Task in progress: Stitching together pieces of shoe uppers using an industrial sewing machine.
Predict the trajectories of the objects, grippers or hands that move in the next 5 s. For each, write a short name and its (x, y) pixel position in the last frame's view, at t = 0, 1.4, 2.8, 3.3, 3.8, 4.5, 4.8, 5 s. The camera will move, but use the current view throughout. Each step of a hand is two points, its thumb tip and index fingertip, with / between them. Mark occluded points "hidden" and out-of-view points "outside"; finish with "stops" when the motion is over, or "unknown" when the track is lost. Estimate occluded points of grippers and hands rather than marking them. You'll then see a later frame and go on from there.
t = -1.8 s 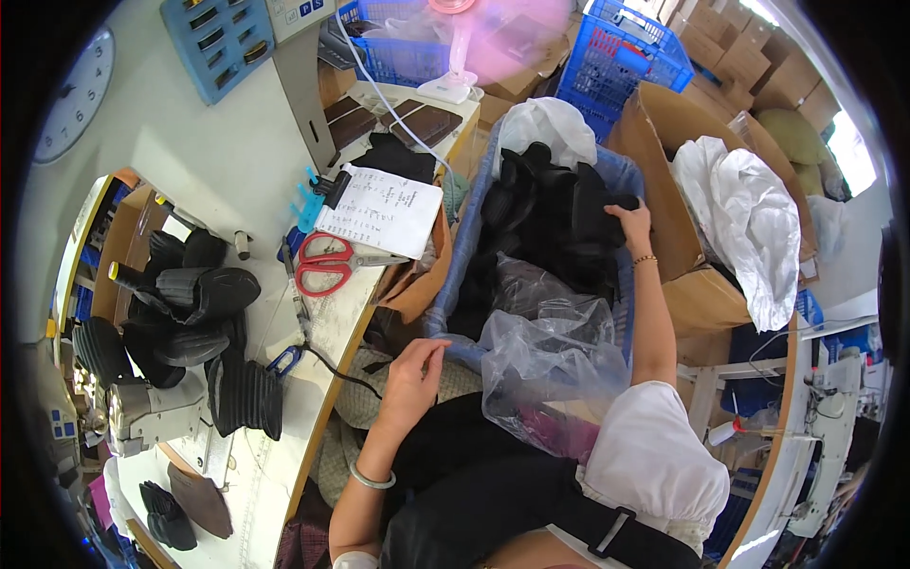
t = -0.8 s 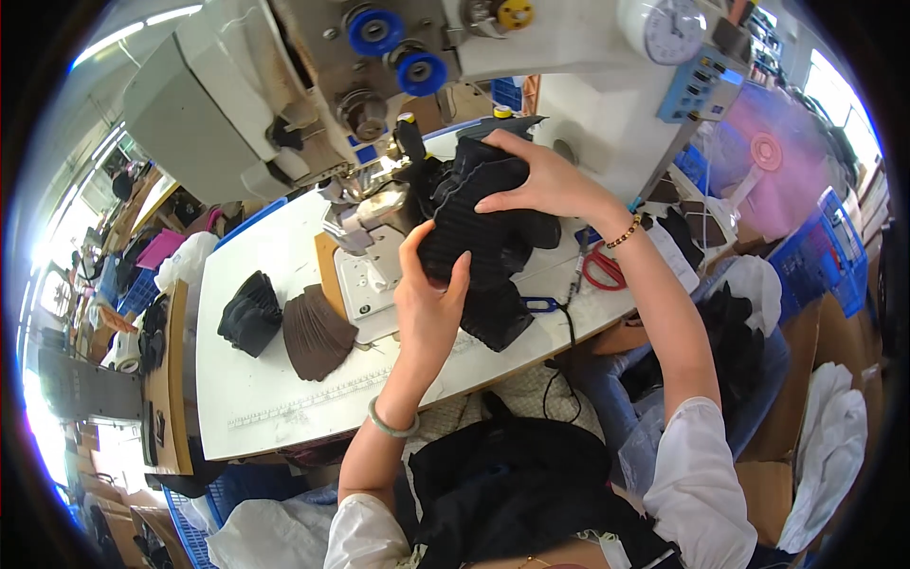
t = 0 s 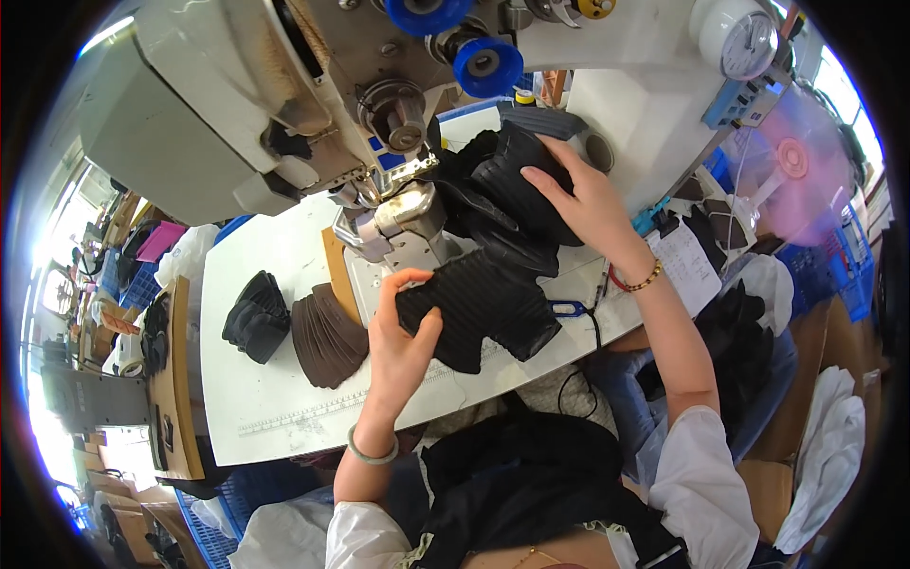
black ribbed shoe upper: (462, 302) (465, 334) (438, 265) (446, 248) (437, 251) (440, 246) (440, 251) (445, 252)
blue-handled thread snips: (566, 307) (556, 405) hidden (494, 285) (491, 297) (490, 302) (495, 297) (498, 293)
curved brown leather strip: hidden hidden hidden hidden (331, 312) (404, 286) (408, 303) (426, 303)
left hand: (429, 307)/(420, 273) (423, 335)/(447, 318) (413, 282)/(415, 272) (416, 271)/(431, 286) (333, 303)/(317, 299) (382, 298)/(380, 235) (366, 287)/(377, 245) (377, 283)/(389, 242)
right hand: (531, 175)/(543, 136) (531, 391)/(495, 342) (500, 282)/(479, 227) (461, 261)/(431, 221) (463, 272)/(423, 234) (471, 255)/(430, 236) (474, 261)/(430, 235) (472, 270)/(435, 234)

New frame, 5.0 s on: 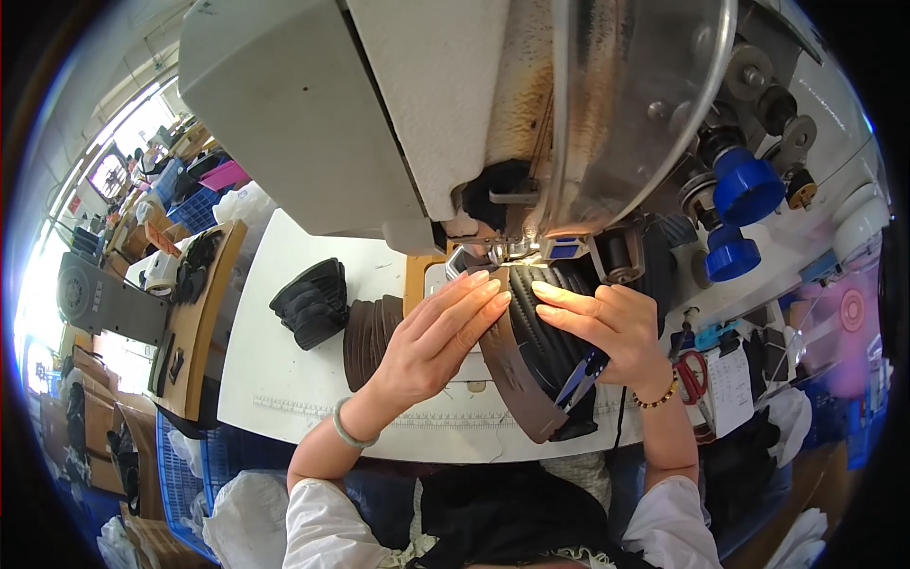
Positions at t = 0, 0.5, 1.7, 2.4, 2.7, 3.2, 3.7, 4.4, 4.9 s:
black ribbed shoe upper: (547, 324) (550, 317) (553, 301) (548, 315) (554, 300) (551, 300) (543, 310) (550, 297) (546, 294)
blue-handled thread snips: (580, 378) (591, 369) (597, 339) (601, 350) (604, 350) (602, 352) (592, 354) (601, 351) (581, 353)
curved brown leather strip: (512, 367) (527, 363) (543, 340) (464, 289) (532, 345) (539, 348) (471, 304) (533, 347) (525, 341)
left hand: (467, 328)/(500, 298) (469, 325)/(503, 289) (470, 315)/(505, 277) (467, 306)/(471, 273) (476, 329)/(500, 299) (477, 325)/(501, 298) (475, 323)/(486, 284) (479, 337)/(507, 307) (471, 324)/(498, 297)
right hand: (564, 348)/(547, 306) (556, 351)/(552, 304) (558, 337)/(554, 286) (564, 341)/(550, 305) (567, 336)/(550, 306) (568, 333)/(551, 309) (562, 333)/(544, 305) (566, 335)/(551, 308) (553, 329)/(537, 303)

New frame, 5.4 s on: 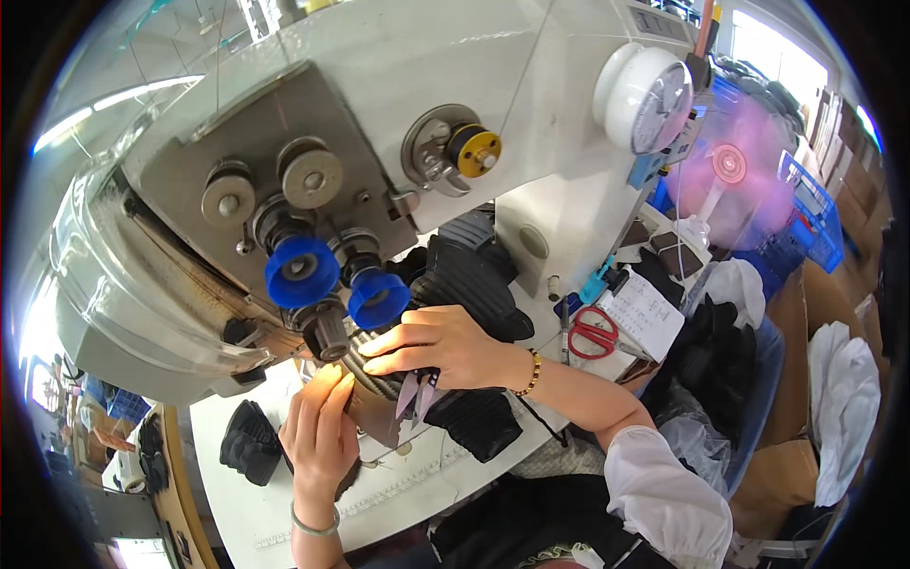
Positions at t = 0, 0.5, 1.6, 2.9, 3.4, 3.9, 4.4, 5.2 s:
blue-handled thread snips: (418, 393) (420, 409) (440, 407) hidden hidden hidden hidden hidden
curved brown leather strip: (370, 408) (314, 398) (382, 407) (358, 394) stops
left hand: (337, 404)/(344, 380) (328, 390)/(312, 385) (358, 416)/(354, 381) (317, 321)/(319, 311) (313, 317)/(312, 309) (315, 322)/(307, 305) (312, 317)/(309, 304) (319, 319)/(308, 311)
right hand: (412, 370)/(376, 368) (414, 377)/(373, 372) (416, 372)/(385, 372) (392, 275)/(374, 252) (376, 287)/(388, 281) stops

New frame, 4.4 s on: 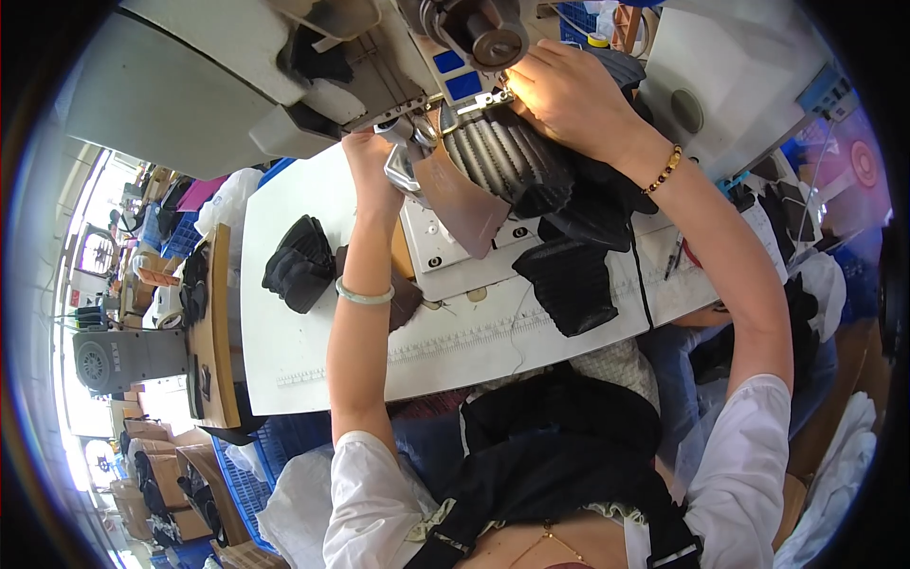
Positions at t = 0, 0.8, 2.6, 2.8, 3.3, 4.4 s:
blue-handled thread snips: hidden hidden (580, 293) (563, 225) (550, 228) (556, 223)
left hand: (410, 123)/(409, 109) (418, 126)/(406, 116) (244, 226)/(254, 215) (341, 223)/(316, 191) (442, 244)/(446, 189) (441, 234)/(452, 186)
right hand: (507, 91)/(521, 88) (510, 96)/(526, 90) (534, 264)/(527, 204) (570, 198)/(517, 164) (549, 204)/(497, 181) (538, 195)/(503, 175)

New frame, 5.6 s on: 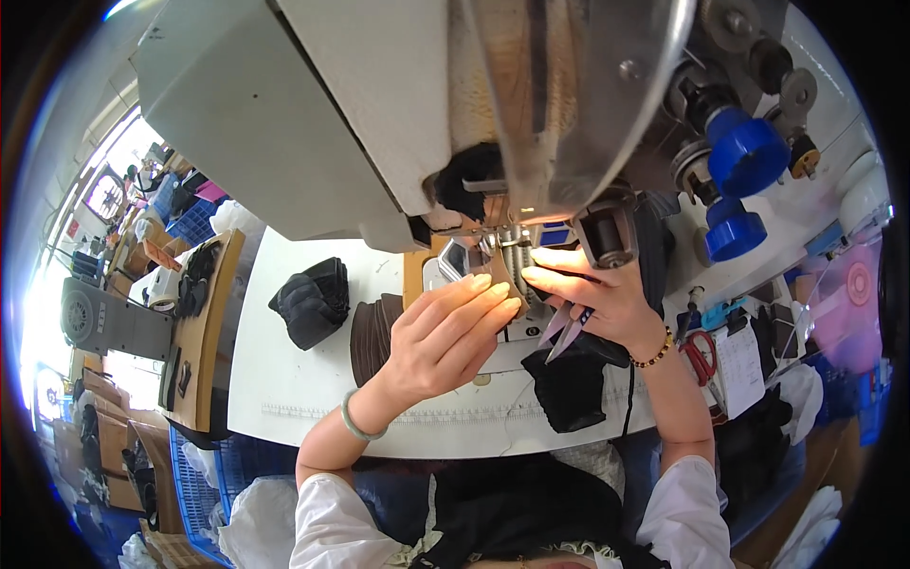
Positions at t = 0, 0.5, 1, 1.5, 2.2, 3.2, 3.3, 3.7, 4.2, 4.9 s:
black ribbed shoe upper: (529, 270) (526, 270) (530, 269) (526, 267) (524, 257) (525, 248) (526, 248) hidden hidden hidden
blue-handled thread snips: (567, 327) (564, 323) (581, 320) (598, 320) (588, 312) (591, 288) (591, 289) (612, 302) (689, 263) (668, 336)
curved brown leather strip: (498, 279) (497, 274) (496, 274) (495, 266) (486, 256) (479, 252) (479, 252) hidden hidden hidden
black ribbed shoe upper: hidden hidden hidden hidden hidden hidden hidden hidden (641, 269) (700, 299)
left hand: (488, 323)/(504, 297) (493, 316)/(504, 300) (495, 311)/(507, 303) (490, 307)/(505, 295) (487, 291)/(494, 277) (476, 278)/(482, 261) (476, 277)/(483, 263) (475, 276)/(475, 260) (493, 318)/(501, 303) (600, 339)/(602, 284)
right hand: (551, 299)/(529, 276) (544, 301)/(530, 279) (573, 295)/(544, 268) (575, 297)/(555, 275) (577, 285)/(557, 262) (582, 272)/(570, 253) (583, 273)/(569, 254) (612, 270)/(593, 232) (663, 268)/(677, 250) (736, 294)/(752, 304)

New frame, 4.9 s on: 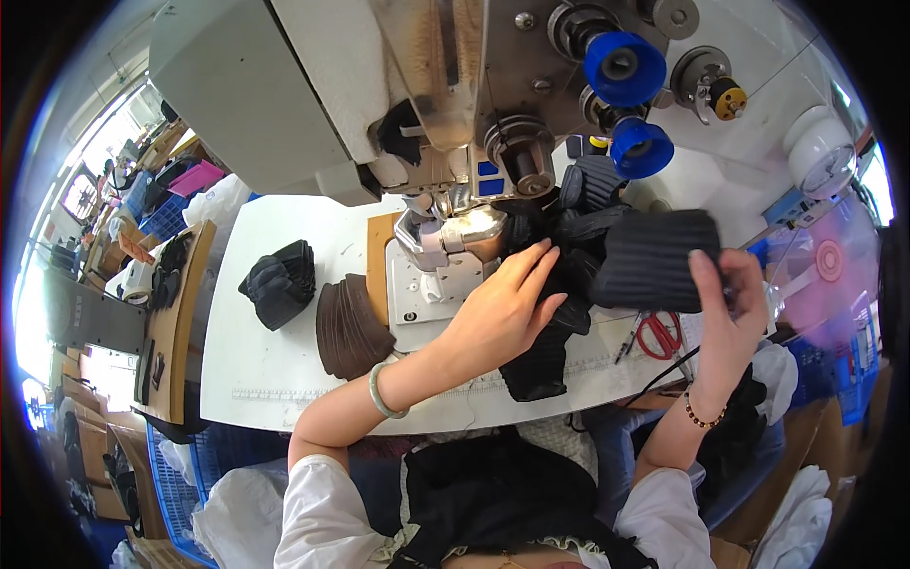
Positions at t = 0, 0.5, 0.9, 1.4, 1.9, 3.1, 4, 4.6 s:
blue-handled thread snips: (624, 300) (604, 355) (521, 339) (533, 334) (520, 341) (525, 327) (534, 308) (549, 311)
black ribbed shoe upper: (654, 262) (519, 279) (493, 268) (496, 270) (497, 276) (496, 260) (497, 254) (498, 267)
curved brown leather strip: hidden hidden hidden (355, 308) (450, 300) (482, 308) (491, 294) (418, 267)
left hand: (557, 307)/(556, 252) (479, 283)/(494, 281) (415, 274)/(421, 285) (357, 298)/(339, 289) (427, 313)/(440, 261) (429, 289)/(447, 247) (433, 280)/(455, 241) (408, 277)/(420, 239)
right hand: (690, 255)/(708, 265) (586, 307)/(592, 302) (521, 281)/(500, 267) (513, 302)/(487, 261) (520, 287)/(491, 265) (508, 293)/(492, 254) (514, 290)/(495, 243) (518, 293)/(498, 257)

